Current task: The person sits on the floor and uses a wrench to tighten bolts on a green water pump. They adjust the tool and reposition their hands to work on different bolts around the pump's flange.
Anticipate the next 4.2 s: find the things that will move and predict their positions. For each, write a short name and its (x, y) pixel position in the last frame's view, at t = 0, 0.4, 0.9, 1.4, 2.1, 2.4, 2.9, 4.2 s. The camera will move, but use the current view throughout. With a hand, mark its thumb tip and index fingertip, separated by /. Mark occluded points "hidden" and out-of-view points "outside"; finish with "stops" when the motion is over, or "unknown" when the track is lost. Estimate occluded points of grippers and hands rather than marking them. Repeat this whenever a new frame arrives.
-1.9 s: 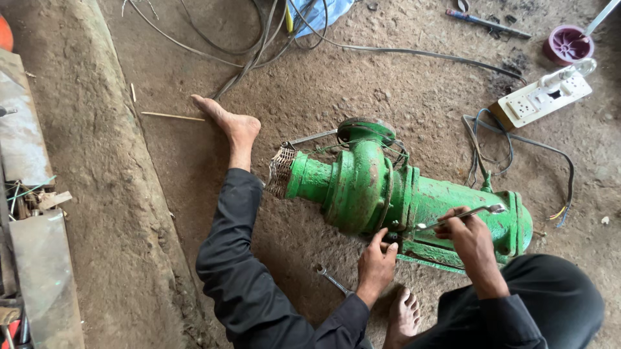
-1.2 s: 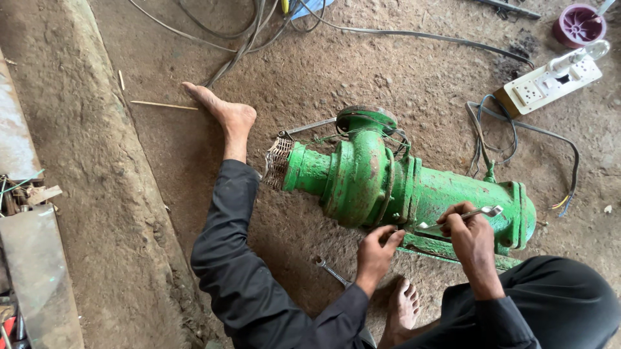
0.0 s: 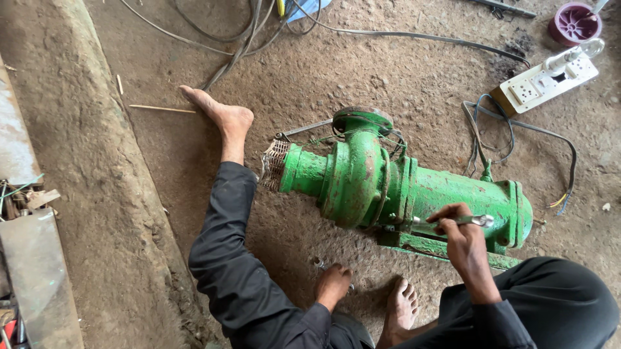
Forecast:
long silver ring spanner: (454, 220) (454, 216) (454, 216) (455, 219) (452, 202) (446, 188) (433, 181) (435, 185)
left hand: (349, 271)/(343, 273) (345, 268)/(340, 266) (346, 267)/(343, 266) (347, 267)/(344, 266) (347, 267)/(344, 268) (346, 268)/(344, 268) (341, 269)/(339, 269) (355, 254)/(355, 251)
right hand: (445, 219)/(439, 216) (447, 218)/(442, 216) (451, 215)/(446, 212) (454, 217)/(451, 216) (453, 196)/(449, 193) (447, 177)/(446, 176) (427, 170)/(442, 166) (396, 217)/(406, 208)

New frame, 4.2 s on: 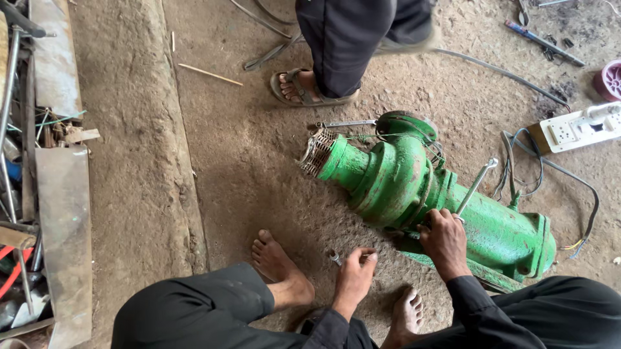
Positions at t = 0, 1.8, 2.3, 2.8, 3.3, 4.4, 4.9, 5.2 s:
short silver open-ended wrench: (343, 269) (343, 269) (343, 269) hidden hidden (418, 228) (450, 238) (452, 239)
right hand: (418, 226)/(429, 219) (418, 221)/(422, 216) (423, 219)/(425, 211) (410, 222)/(411, 212) (348, 268)/(355, 256) (417, 247)/(418, 233) (448, 254)/(444, 241) (452, 255)/(442, 243)

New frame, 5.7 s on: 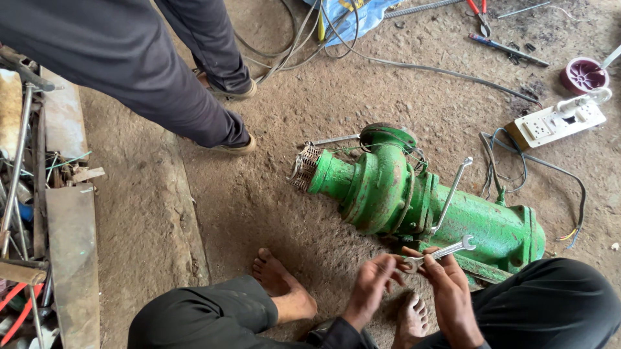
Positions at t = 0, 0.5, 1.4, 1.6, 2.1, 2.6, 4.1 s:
short silver open-ended wrench: (440, 253) (430, 265) (435, 245) (436, 246) (432, 230) (431, 203) (433, 204)
left hand: (387, 259)/(399, 264) (394, 261)/(398, 257) (383, 255)/(385, 253) stops
right hand: (432, 256)/(423, 250) (445, 264)/(447, 259) (437, 248)/(441, 243) (438, 249)/(443, 242) (439, 230)/(442, 224) (432, 182)/(436, 176) (437, 189)/(441, 194)

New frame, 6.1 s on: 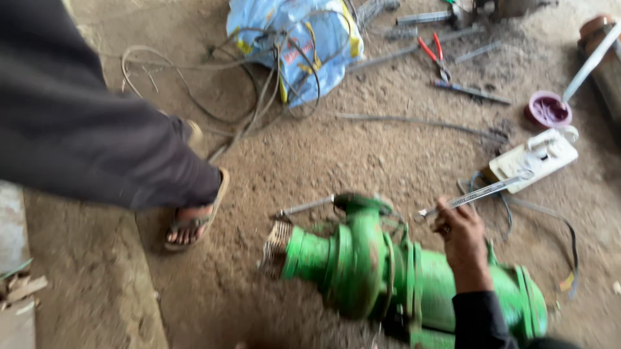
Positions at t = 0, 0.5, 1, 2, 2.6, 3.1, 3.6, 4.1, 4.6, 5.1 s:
long silver ring spanner: (475, 195) (534, 311) (492, 324) (472, 308) (467, 305) (452, 269) (441, 259) (440, 260) (440, 270) (440, 270)
short silver open-ended wrench: hidden (372, 339) (368, 340) (367, 337) (368, 337) (367, 337) (365, 335) (365, 334) (400, 345) (432, 313)
left hand: (371, 323)/(373, 335) (367, 345)/outside (368, 342)/(377, 346) (366, 338)/(375, 343) (366, 339)/(377, 344) (365, 338)/(376, 343) (363, 338)/(372, 342) (363, 337)/(372, 341) outside (403, 313)/(397, 295)
right hand: (445, 205)/(441, 201) (507, 255)/(485, 257) (462, 275)/(458, 279) (458, 280)/(449, 286) (455, 281)/(446, 285) (444, 253)/(438, 265) (434, 246)/(433, 253) (432, 244)/(441, 249) (402, 346)/(399, 342) (441, 327)/(437, 317)

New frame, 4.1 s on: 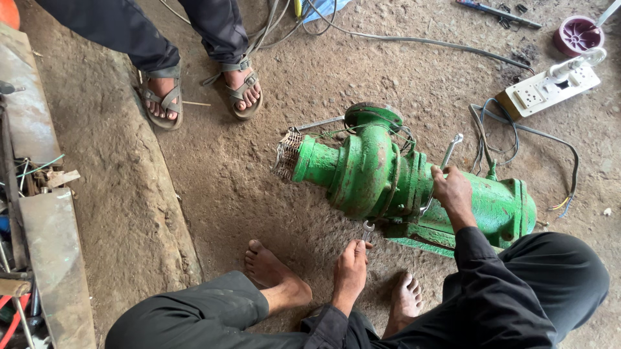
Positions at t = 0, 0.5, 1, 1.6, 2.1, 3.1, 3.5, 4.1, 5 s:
short silver open-ended wrench: (364, 240) (394, 248) (426, 221) (422, 224) (417, 225) (418, 182) (448, 202) (420, 230) (405, 231)
left hand: (361, 242)/(370, 247) (390, 255)/(399, 259) (401, 226)/(396, 213) (410, 223)/(406, 203) (408, 220)/(407, 204) (405, 222)/(405, 208) (407, 208)/(407, 206) (395, 214)/(405, 215) (405, 219)/(406, 212)
right hand: (435, 167)/(444, 174) (396, 248)/(394, 247) (434, 231)/(431, 225) (428, 235)/(428, 228) (412, 238)/(417, 227) (423, 154)/(428, 161) (468, 199)/(461, 198) (428, 243)/(431, 241) (399, 253)/(410, 234)

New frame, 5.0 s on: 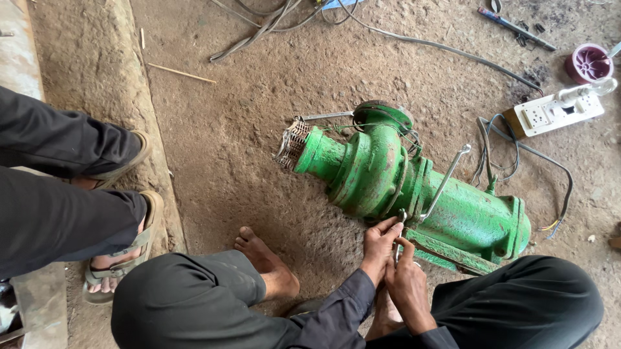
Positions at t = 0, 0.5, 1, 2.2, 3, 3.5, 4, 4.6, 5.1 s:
long silver ring spanner: (444, 181) (444, 181) (444, 181) (444, 181) (444, 181) (441, 152) (474, 120) (528, 167) (508, 178)
short silver open-ended wrench: (399, 238) (396, 237) (396, 241) (400, 240) (421, 176) (426, 162) (426, 162) (430, 184) (422, 171)
green water pump: (412, 189) (412, 189) (412, 189) (412, 189) (403, 187) (405, 185) (402, 187) (396, 190) (396, 190)
left hand: (399, 225)/(400, 218) (399, 227)/(401, 219) (399, 228)/(399, 219) (392, 220)/(399, 217) (403, 212)/(398, 207) (402, 222)/(394, 214) (396, 225)/(387, 217) (404, 200)/(398, 198) (394, 187)/(389, 181)
right hand: (390, 259)/(402, 241) (385, 261)/(401, 241) (382, 265)/(399, 242) (393, 248)/(405, 242) (415, 174)/(415, 175) (430, 166)/(447, 163) (457, 131)/(459, 132) (526, 163)/(499, 173) (505, 169)/(483, 182)

